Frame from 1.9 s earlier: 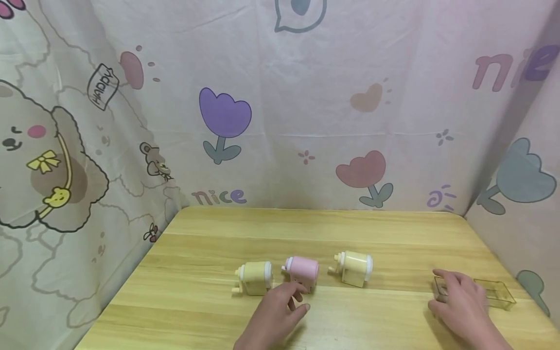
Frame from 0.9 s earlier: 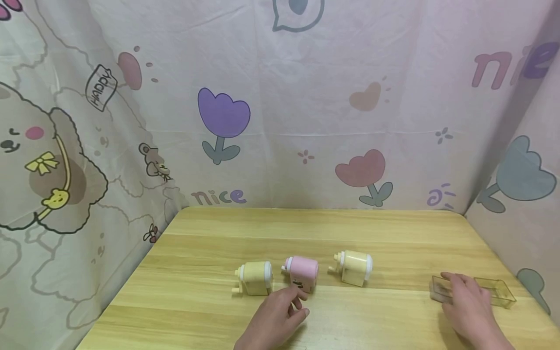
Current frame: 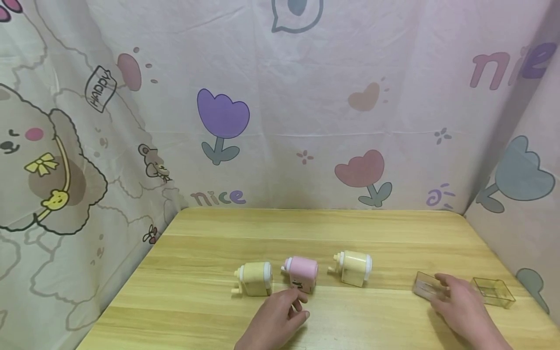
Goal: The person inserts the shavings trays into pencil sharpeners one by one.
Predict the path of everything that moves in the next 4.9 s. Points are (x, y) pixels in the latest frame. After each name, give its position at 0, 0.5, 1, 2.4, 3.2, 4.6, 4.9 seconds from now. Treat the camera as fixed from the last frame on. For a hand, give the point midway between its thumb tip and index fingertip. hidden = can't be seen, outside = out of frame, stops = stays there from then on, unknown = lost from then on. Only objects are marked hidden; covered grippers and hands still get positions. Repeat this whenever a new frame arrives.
clear pinkish shavings tray: (431, 289) (414, 289) (406, 294) (372, 312) (349, 307) (342, 306) (342, 306)
right hand: (433, 290) (415, 292) (408, 300) (372, 316) (348, 311) (341, 309) (341, 309)

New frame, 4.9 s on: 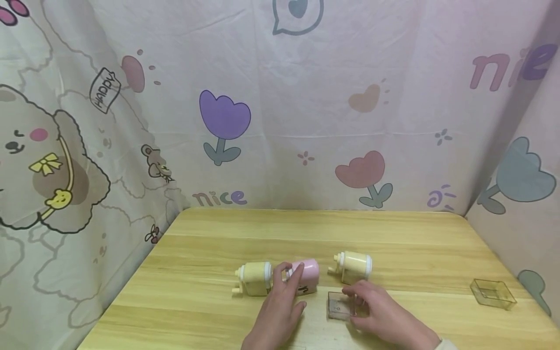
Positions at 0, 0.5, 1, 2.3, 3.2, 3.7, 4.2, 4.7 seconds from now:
clear pinkish shavings tray: (342, 306) (343, 306) (342, 306) (342, 307) (335, 306) (333, 306) stops
pink pencil sharpener: (304, 276) (307, 282) (308, 291) (312, 296) stops
left hand: (299, 287) (300, 290) (300, 296) (307, 296) stops
right hand: (341, 309) (341, 309) (341, 310) (340, 311) (335, 312) (332, 308) (329, 305) (322, 307)

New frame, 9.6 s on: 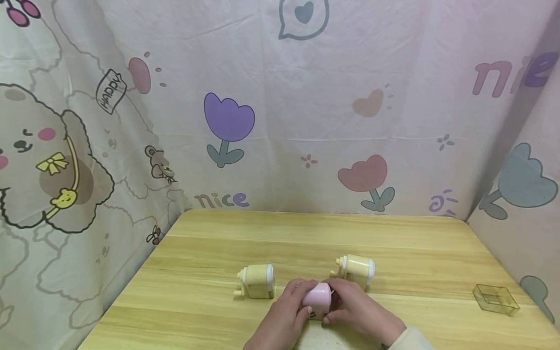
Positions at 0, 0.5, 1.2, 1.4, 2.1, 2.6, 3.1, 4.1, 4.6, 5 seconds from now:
pink pencil sharpener: (316, 299) (316, 299) (316, 300) (316, 300) (314, 299) (306, 280) stops
clear yellow shavings tray: (496, 298) (496, 298) (496, 298) (496, 298) (496, 298) (496, 298) (496, 298) (488, 298) (475, 297) (464, 297)
left hand: (311, 298) (311, 298) (311, 298) (310, 298) (309, 298) (299, 280) (303, 284) (319, 325) stops
right hand: (314, 310) (315, 310) (313, 312) (312, 311) (313, 310) (341, 316) (389, 301) (475, 302) unknown

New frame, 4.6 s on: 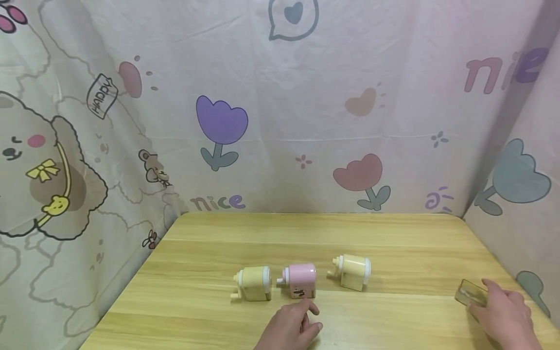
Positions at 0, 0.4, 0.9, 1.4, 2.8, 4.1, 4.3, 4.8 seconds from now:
clear yellow shavings tray: (471, 295) (460, 295) (434, 293) (417, 299) (387, 315) stops
left hand: (316, 326) (315, 327) (315, 328) (315, 329) (322, 335) (347, 273) (348, 274) (348, 280)

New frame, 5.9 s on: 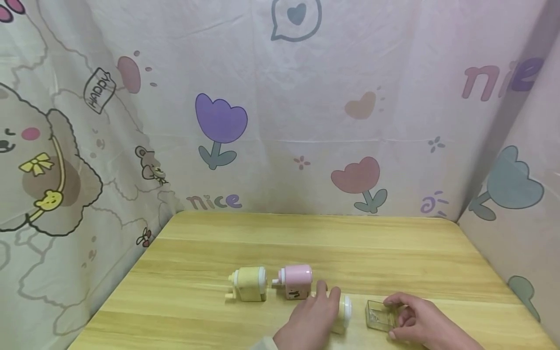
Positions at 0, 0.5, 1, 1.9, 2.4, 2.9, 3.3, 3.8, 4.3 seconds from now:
clear yellow shavings tray: (382, 316) (382, 316) (381, 317) (374, 314) (364, 310) (359, 311) (358, 313) stops
right hand: (384, 325) (384, 324) (384, 325) (377, 322) (367, 318) (358, 319) (357, 321) stops

